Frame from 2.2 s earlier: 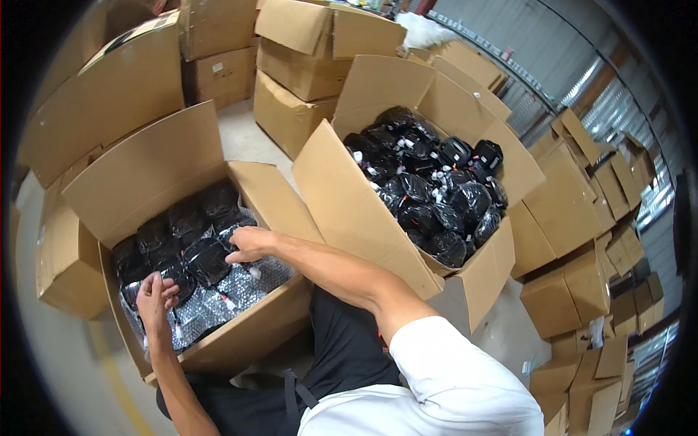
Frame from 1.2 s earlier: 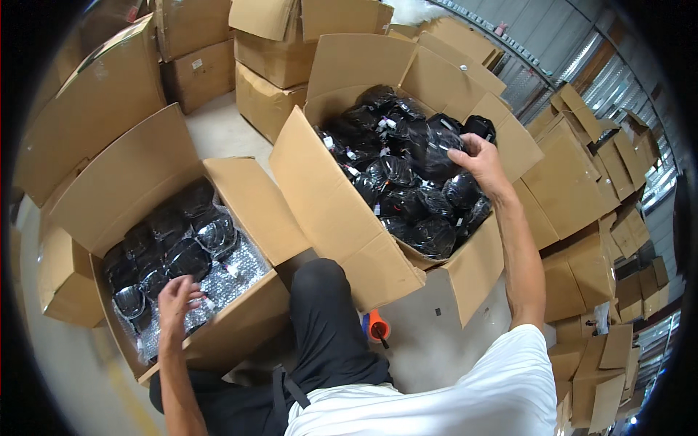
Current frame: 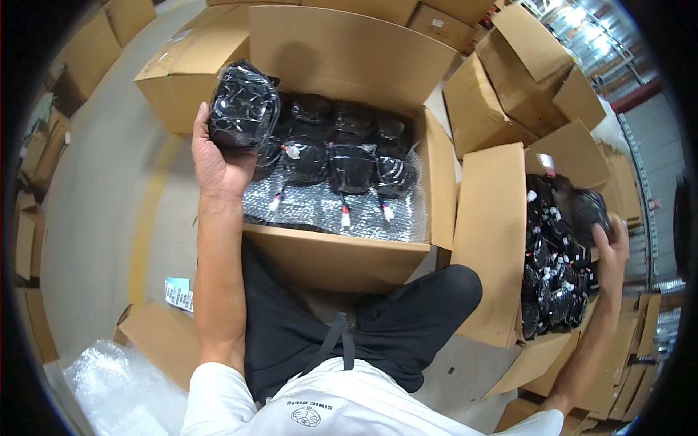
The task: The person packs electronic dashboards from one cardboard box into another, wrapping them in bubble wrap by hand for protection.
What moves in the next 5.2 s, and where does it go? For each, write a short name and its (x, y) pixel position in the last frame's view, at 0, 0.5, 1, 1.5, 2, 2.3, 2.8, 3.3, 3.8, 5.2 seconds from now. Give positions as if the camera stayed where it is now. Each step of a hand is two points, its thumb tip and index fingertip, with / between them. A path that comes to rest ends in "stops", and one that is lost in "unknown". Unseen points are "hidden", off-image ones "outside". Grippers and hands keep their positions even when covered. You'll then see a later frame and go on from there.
black plastic-wrapped dashboard: (243, 107) (175, 143) (223, 149) (302, 209) (313, 209) (314, 204) (318, 211) (298, 202) stops
black plastic-wrapped dashboard: (587, 216) (245, 188) (243, 200) stops
black plastic-wrapped dashboard: hidden hidden hidden hidden hidden hidden (581, 271) (376, 195) (311, 252) (366, 214)
left hand: (211, 107)/(232, 94) (137, 152)/(153, 137) (187, 136)/(202, 135) (276, 156)/(271, 159) (295, 226)/(309, 187) (292, 220)/(307, 181) (325, 211)/(321, 183) (321, 168)/(364, 167) (352, 199)/(354, 181) (341, 228)/(346, 206)
right hand: (592, 230)/(593, 225) (255, 163)/(261, 170) (265, 139)/(259, 145) (317, 183)/(325, 182) (343, 214)/(352, 191) (540, 235)/(552, 230) (579, 280)/(587, 273) (404, 224)/(388, 201) (341, 256)/(328, 181) (367, 217)/(376, 203)

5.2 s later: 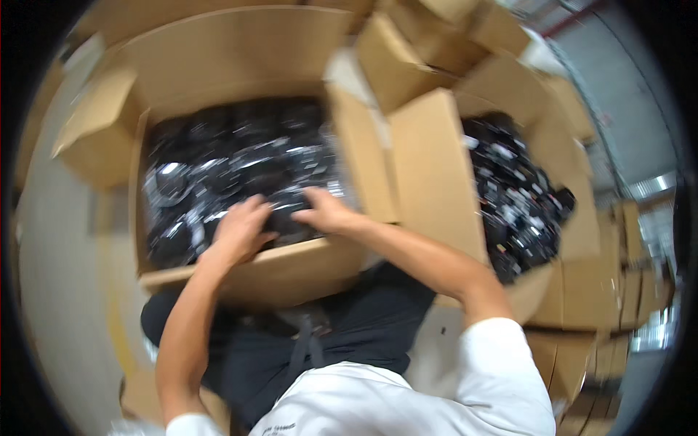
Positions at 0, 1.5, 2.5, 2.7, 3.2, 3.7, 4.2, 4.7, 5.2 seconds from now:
black plastic-wrapped dashboard: (286, 216) (281, 222) (281, 218) (280, 213) (268, 217) (263, 224) stops
black plastic-wrapped dashboard: hidden (347, 121) (322, 182) (339, 197) (329, 205) (319, 208) (314, 207) hidden hidden
left hand: (267, 238)/(264, 215) (263, 166)/(285, 163) (291, 223)/(295, 206) (309, 231)/(315, 218) (304, 228)/(303, 206) (276, 240)/(269, 194) (255, 245)/(239, 194) (268, 219)/(256, 212) outside
right hand: (291, 217)/(298, 198) (389, 132)/(384, 107) (327, 156)/(338, 148) (337, 176)/(353, 158) (331, 188)/(345, 170) (329, 218)/(329, 174) (332, 224)/(325, 189) (287, 227)/(274, 199) (292, 228)/(277, 200)

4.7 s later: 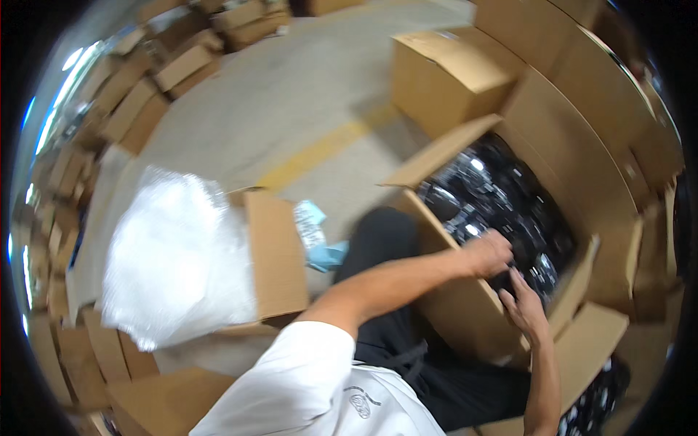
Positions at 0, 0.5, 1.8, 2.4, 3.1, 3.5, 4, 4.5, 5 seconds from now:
clear bubble wrap sheet: (180, 256) (169, 262) (327, 182) (389, 222) (514, 133) (619, 163) (539, 207) (516, 225) (506, 227)
left hand: (503, 275)/(501, 263) (200, 206)/(190, 190) (265, 137)/(235, 136) (375, 159)/(409, 127) outside (465, 5)/outside (434, 152)/(452, 150) (445, 194)/(457, 187) (436, 204)/(436, 203)
right hand: (505, 293)/(515, 270) (507, 297)/(516, 273) (433, 188)/(421, 155) (429, 213)/(446, 182) (609, 186)/(606, 184) unknown

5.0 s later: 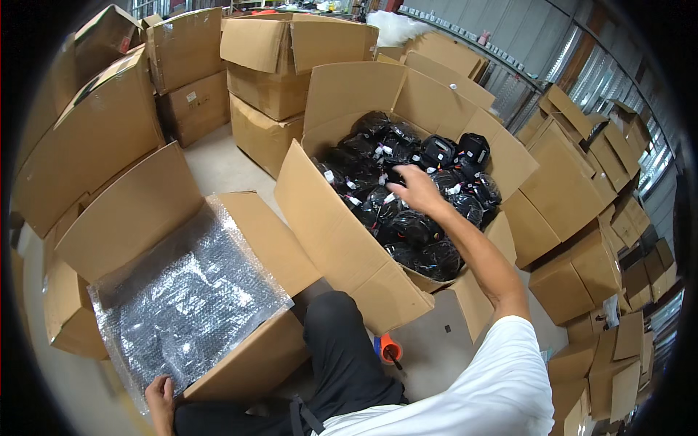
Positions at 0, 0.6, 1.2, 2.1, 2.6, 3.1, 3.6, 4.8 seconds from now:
clear bubble wrap sheet: (185, 305) (185, 303) (184, 302) (188, 301) (145, 349) stops
black plastic-wrapped dashboard: hidden hidden hidden (415, 186) (186, 302) (159, 354) (157, 337) (128, 366)
left hand: (168, 383)/(168, 381) (161, 384)/(161, 383) (167, 382)/(166, 383) (164, 376)/(164, 377) (194, 276)/(161, 241) (160, 299)/(148, 293) (111, 314)/(115, 315) (110, 327)/(119, 321)
right hand: (390, 190)/(395, 172) (427, 196)/(415, 172) (423, 183)/(425, 183) (427, 114)/(433, 129) (175, 235)/(179, 227) (116, 318)/(116, 302) (136, 261)/(146, 264) (136, 350)/(113, 331)

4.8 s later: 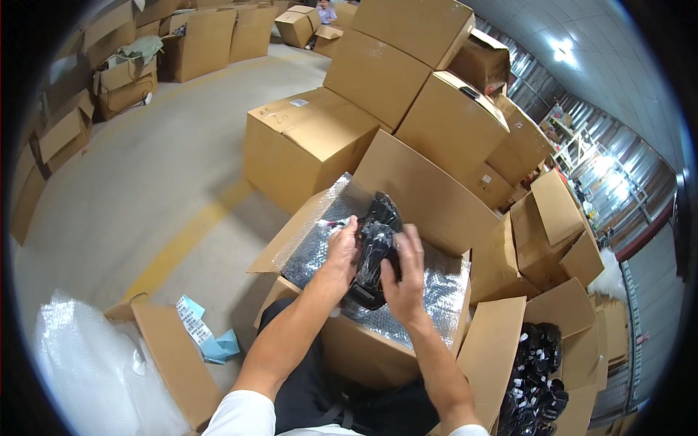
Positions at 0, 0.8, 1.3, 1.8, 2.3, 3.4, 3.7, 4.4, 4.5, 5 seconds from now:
black plastic-wrapped dashboard: (374, 262) (439, 238) (369, 208) (344, 217) hidden (354, 214) stops
black plastic-wrapped dashboard: (382, 216) (353, 215) (320, 223) (322, 223) (334, 224) (384, 237) stops
black plastic-wrapped dashboard: hidden (355, 256) (328, 263) (327, 253) (335, 263) (347, 249) (348, 246) (397, 225) (423, 220) (424, 254)
black plastic-wrapped dashboard: hidden (350, 280) (307, 287) (308, 285) (316, 286) (327, 276) (330, 273) (330, 275) (331, 283) (350, 267)
left hand: (354, 215)/(364, 225) (326, 208)/(327, 210) (290, 208)/(296, 213) (300, 206)/(305, 211) (300, 208)/(309, 214) (311, 196)/(325, 202) (317, 195)/(336, 200) (347, 221)/(347, 221) (348, 224)/(347, 227) (335, 202)/(348, 206)
right hand: (385, 264)/(399, 240) (454, 245)/(443, 237) (386, 207)/(381, 208) (365, 217)/(365, 222) (368, 216)/(360, 230) (399, 242)/(404, 248) (375, 241)/(358, 261) (426, 230)/(418, 227) (442, 230)/(435, 227) (423, 260)/(428, 264)

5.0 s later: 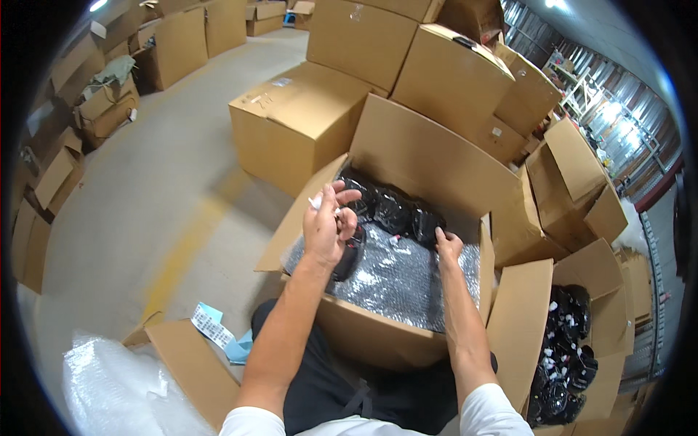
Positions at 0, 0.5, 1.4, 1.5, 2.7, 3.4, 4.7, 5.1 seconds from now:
black plastic-wrapped dashboard: (347, 255) (361, 247) (454, 220) (450, 228) (437, 238) stops
left hand: (316, 189)/(332, 190) (318, 191)/(347, 185) (352, 201)/(372, 203) (346, 201)/(366, 203) (359, 206)/(371, 206) (371, 217)/(376, 219) (389, 235)/(389, 234) (397, 241)/(395, 240)
right hand: (426, 230)/(432, 233) (371, 250)/(333, 256) (469, 218)/(459, 217) (460, 225)/(454, 227) (455, 244)/(472, 224) (541, 358)/(551, 358) (534, 355)/(542, 342) (533, 348)/(532, 340)

